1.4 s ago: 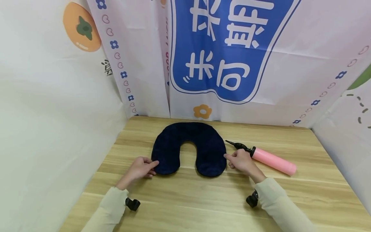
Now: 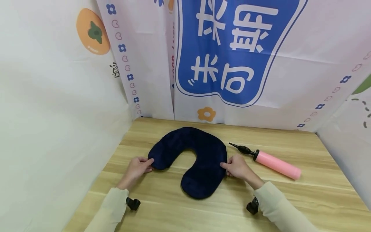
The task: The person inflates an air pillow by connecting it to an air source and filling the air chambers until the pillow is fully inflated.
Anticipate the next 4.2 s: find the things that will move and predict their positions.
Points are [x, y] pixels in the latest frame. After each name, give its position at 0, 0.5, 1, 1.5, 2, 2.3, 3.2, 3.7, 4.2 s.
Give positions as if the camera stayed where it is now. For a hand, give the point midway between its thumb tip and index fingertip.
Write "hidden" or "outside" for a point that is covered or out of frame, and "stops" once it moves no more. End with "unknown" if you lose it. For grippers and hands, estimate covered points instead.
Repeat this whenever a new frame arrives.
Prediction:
navy U-shaped inflatable neck pillow: [196, 141] [206, 146] [210, 151] [209, 157] [203, 152] [200, 149] stops
left hand: [148, 161] [155, 157] [165, 176] [153, 169] [148, 155] [149, 150] [195, 178] [196, 173] [195, 168]
right hand: [219, 167] [221, 175] [224, 158] [220, 176] [211, 162] [207, 162] [201, 182] [200, 176] [197, 171]

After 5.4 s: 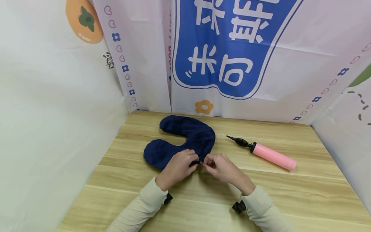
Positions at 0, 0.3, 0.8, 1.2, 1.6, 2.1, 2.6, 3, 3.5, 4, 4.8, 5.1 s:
navy U-shaped inflatable neck pillow: [197, 142] [197, 142] [198, 142] [195, 144] [193, 146] [190, 147] [184, 151] [183, 152] [184, 152] [182, 155] [180, 162] [181, 162]
left hand: [193, 163] [193, 163] [192, 163] [187, 166] [193, 162] [189, 164] [177, 162] [192, 161] [190, 163] [193, 170] [162, 180] [163, 181]
right hand: [199, 166] [199, 165] [201, 164] [206, 160] [200, 162] [206, 154] [201, 161] [197, 165] [204, 161] [209, 156] [200, 162] [203, 163]

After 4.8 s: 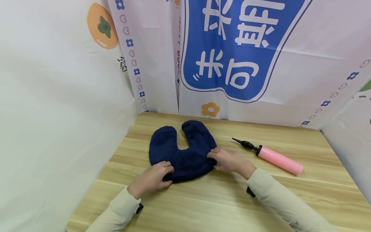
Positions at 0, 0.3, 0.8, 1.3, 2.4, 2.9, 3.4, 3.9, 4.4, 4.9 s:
navy U-shaped inflatable neck pillow: [186, 161] [187, 161] [190, 162] [190, 161] [191, 163] [193, 159] [197, 158] [193, 151] [194, 151] [195, 148]
pink hand air pump with black nozzle: [272, 157] [272, 157] [272, 157] [272, 157] [272, 157] [272, 157] [272, 157] [273, 156] [271, 153] [258, 145]
left hand: [168, 178] [169, 178] [170, 171] [169, 163] [191, 168] [197, 158] [199, 157] [196, 148] [199, 148] [201, 146]
right hand: [206, 162] [208, 163] [214, 164] [210, 159] [192, 168] [194, 158] [245, 152] [274, 161] [273, 156] [263, 149]

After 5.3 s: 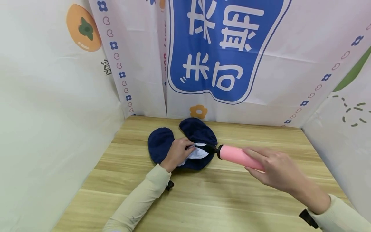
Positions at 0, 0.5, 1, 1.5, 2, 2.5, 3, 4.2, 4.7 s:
pink hand air pump with black nozzle: [235, 155] [235, 155] [233, 157] [230, 158] [231, 160] [231, 162] [229, 163] stops
left hand: [191, 147] [192, 147] [192, 147] [189, 147] [190, 150] [187, 152] [186, 152] [184, 153] [184, 155]
right hand: [240, 158] [238, 157] [238, 162] [233, 164] [234, 164] [234, 165] [231, 165] stops

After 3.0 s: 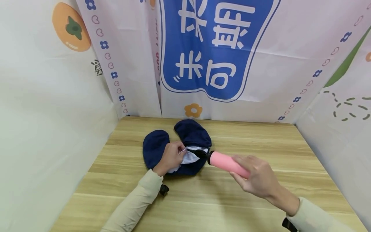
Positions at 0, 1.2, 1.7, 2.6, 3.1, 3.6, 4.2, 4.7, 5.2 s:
navy U-shaped inflatable neck pillow: [180, 154] [178, 156] [179, 156] [174, 148] [172, 147] [171, 145] [170, 143] [171, 143] [167, 141]
pink hand air pump with black nozzle: [223, 162] [222, 160] [222, 161] [210, 158] [206, 164] [202, 165] [212, 171] [212, 170] [203, 166]
left hand: [181, 151] [179, 153] [179, 155] [172, 143] [186, 151] [189, 147] [185, 145] [188, 146] [181, 144]
right hand: [226, 164] [223, 162] [225, 163] [212, 162] [208, 170] [205, 170] [216, 178] [216, 176] [206, 171]

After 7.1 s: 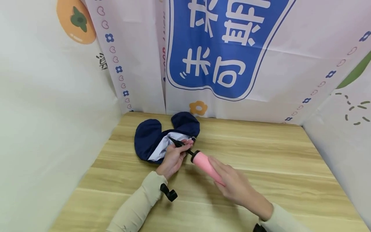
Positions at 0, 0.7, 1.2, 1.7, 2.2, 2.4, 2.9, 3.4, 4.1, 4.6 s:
pink hand air pump with black nozzle: [204, 164] [207, 166] [218, 171] [211, 165] [222, 170] [226, 168] [208, 168] [225, 171] [226, 172] [205, 165]
left hand: [185, 142] [188, 144] [184, 140] [191, 145] [187, 139] [190, 140] [188, 145] [190, 142] [183, 137] [191, 147]
right hand: [207, 169] [210, 171] [224, 178] [214, 171] [227, 179] [231, 178] [210, 175] [231, 181] [231, 180] [207, 173]

